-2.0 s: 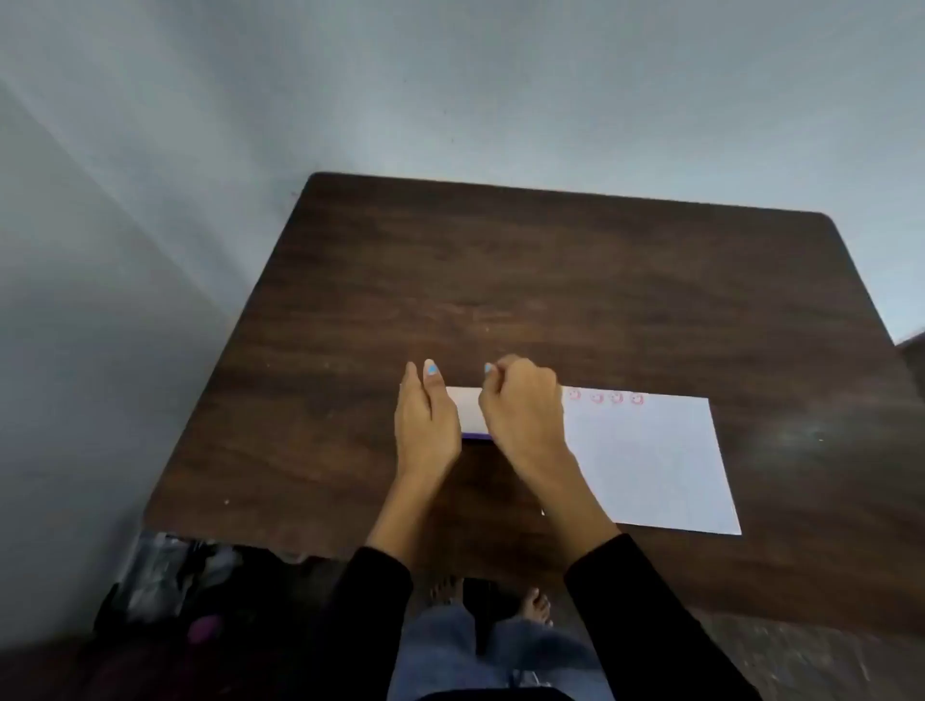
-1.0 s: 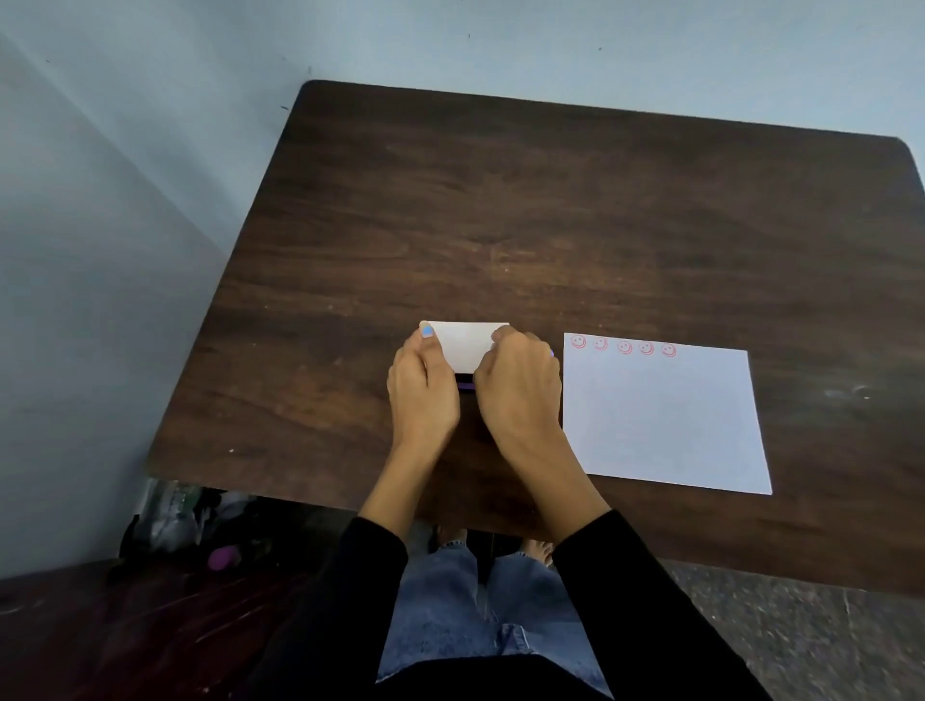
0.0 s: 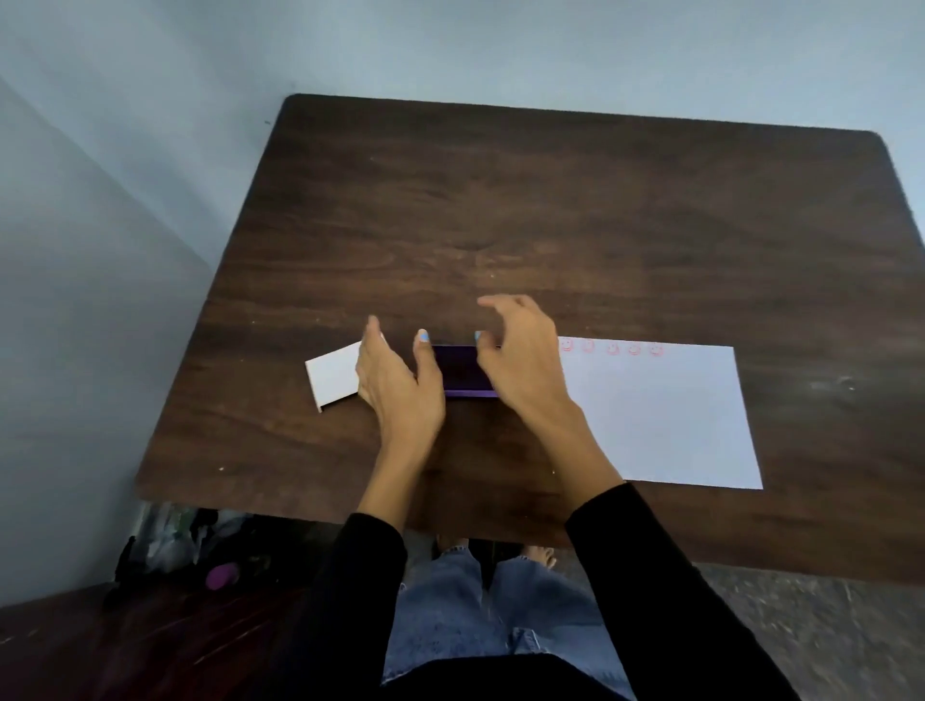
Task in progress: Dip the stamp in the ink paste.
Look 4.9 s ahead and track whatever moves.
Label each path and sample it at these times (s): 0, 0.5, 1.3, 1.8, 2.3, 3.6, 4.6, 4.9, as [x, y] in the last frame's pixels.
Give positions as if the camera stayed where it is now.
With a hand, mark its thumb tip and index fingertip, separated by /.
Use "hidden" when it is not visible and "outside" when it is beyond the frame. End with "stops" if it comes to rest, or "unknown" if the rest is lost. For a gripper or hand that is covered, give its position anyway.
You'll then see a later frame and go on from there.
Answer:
small blue stamp: [530, 359] [532, 353] [534, 341] [541, 337] [563, 295] [475, 351] stops
round blue stamp cap: [524, 368] [525, 363] [523, 353] [528, 360] [551, 387] stops
left hand: [417, 333]/[370, 317] [521, 376]/[498, 337] [528, 356]/[516, 342] [538, 365]/[526, 352] [562, 393]/[515, 319] [486, 377]/[430, 324] [475, 374]/[429, 324] [472, 373]/[429, 323]
right hand: [485, 332]/[481, 294] [519, 357]/[530, 338] [524, 344]/[531, 325] [537, 342]/[528, 308] [571, 290]/[566, 275] [479, 350]/[473, 327] [471, 353]/[475, 339] [477, 357]/[477, 333]

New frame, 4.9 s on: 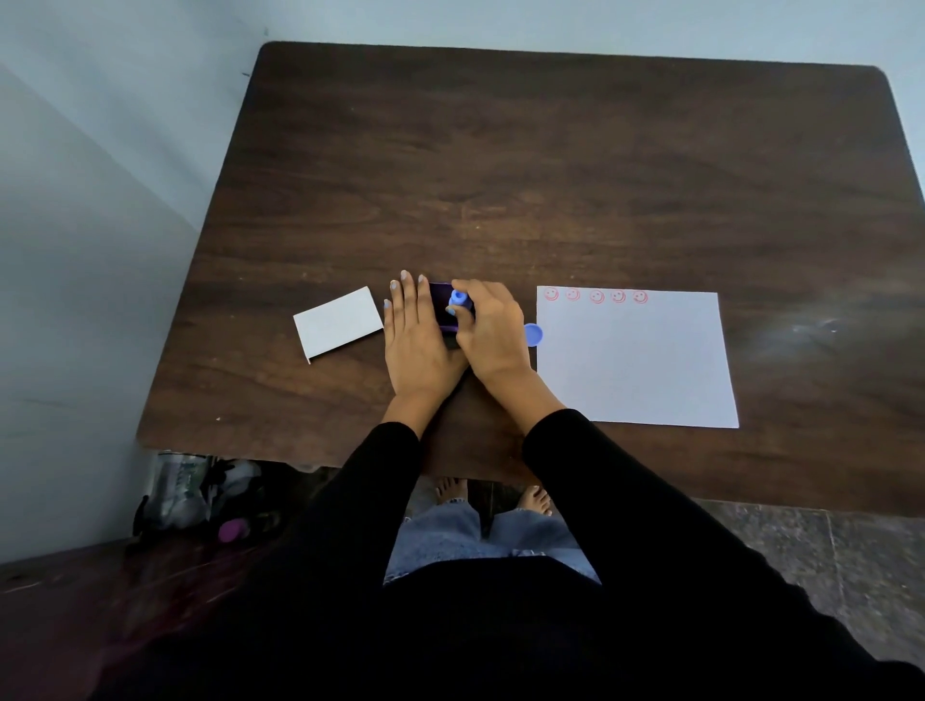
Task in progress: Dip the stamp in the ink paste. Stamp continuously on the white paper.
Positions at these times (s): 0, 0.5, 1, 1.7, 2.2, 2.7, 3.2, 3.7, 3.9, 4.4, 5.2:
small blue stamp: [458, 301] [459, 299] [458, 299] [573, 262] [637, 265] [704, 286] [703, 293] [673, 289] stops
left hand: [458, 325]/[413, 276] [462, 326]/[414, 276] [463, 326]/[414, 279] [497, 320]/[427, 271] [547, 327]/[498, 259] [581, 340]/[557, 269] [584, 350]/[552, 279] [587, 351]/[552, 272] [584, 353]/[542, 266] stops
right hand: [461, 307]/[460, 284] [457, 305]/[458, 289] [457, 305]/[459, 294] [563, 259]/[581, 252] [633, 256]/[653, 251] [707, 282]/[709, 282] [716, 291]/[700, 288] [663, 289]/[680, 278] [661, 291]/[676, 279] [658, 289]/[672, 280] [657, 287]/[669, 284]

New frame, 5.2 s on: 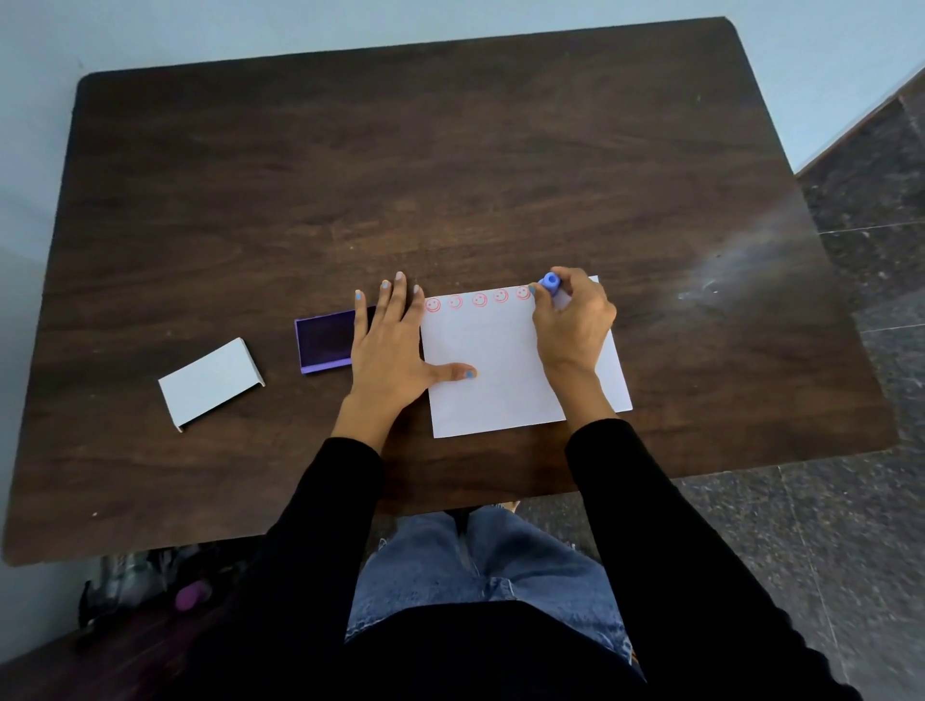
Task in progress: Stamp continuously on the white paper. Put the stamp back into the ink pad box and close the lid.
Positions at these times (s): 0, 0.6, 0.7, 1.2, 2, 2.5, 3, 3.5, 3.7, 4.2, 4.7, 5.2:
white ink pad lid: [210, 382] [210, 382] [210, 382] [210, 382] [210, 382] [210, 382] [210, 382] [210, 382] [210, 382] [210, 382] [210, 382] [219, 352]
small blue stamp: [549, 283] [574, 273] [602, 265] [651, 243] [588, 221] [371, 293] [366, 287] [368, 302] [390, 320] [397, 329] stops
round blue stamp cap: [397, 369] [397, 369] [397, 369] [397, 369] [374, 347] [337, 318] [339, 301] [350, 317] [381, 334] [391, 343] stops
left hand: [475, 365]/[419, 279] [476, 365]/[418, 280] [478, 366]/[418, 278] [414, 382]/[393, 335] [393, 348]/[381, 330] [376, 319]/[362, 300] [367, 305]/[352, 278] [382, 342]/[345, 280] [375, 372]/[334, 294] [370, 369]/[335, 300] [141, 363]/[114, 379] [174, 386]/[146, 374]
right hand: [539, 281]/[551, 275] [563, 268]/[581, 263] [592, 254]/[612, 254] [647, 231]/[651, 237] [582, 211]/[596, 213] [368, 292]/[370, 277] [369, 283]/[364, 275] [363, 309]/[368, 291] [394, 324]/[388, 308] [400, 337]/[390, 314] [240, 360]/[239, 318] [264, 384]/[245, 333]

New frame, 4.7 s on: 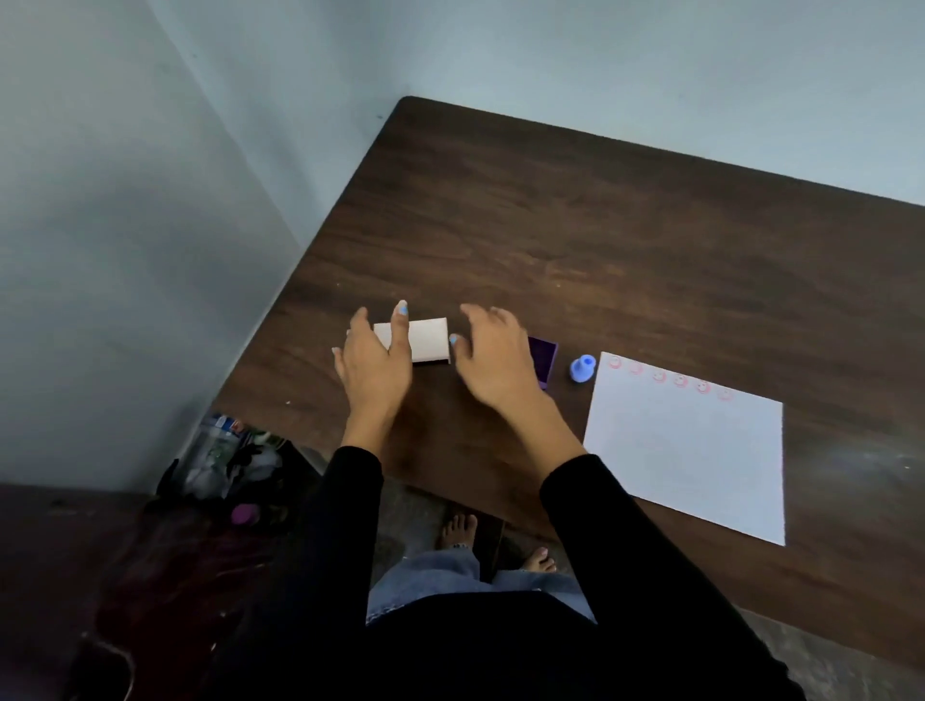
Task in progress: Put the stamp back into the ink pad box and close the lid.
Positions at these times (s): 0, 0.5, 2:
white ink pad lid: [415, 341] [441, 322] [520, 354]
left hand: [397, 306]/[358, 308] [411, 333]/[388, 315] [479, 381]/[475, 339]
right hand: [458, 335]/[467, 303] [467, 361]/[474, 316] [539, 397]/[568, 357]

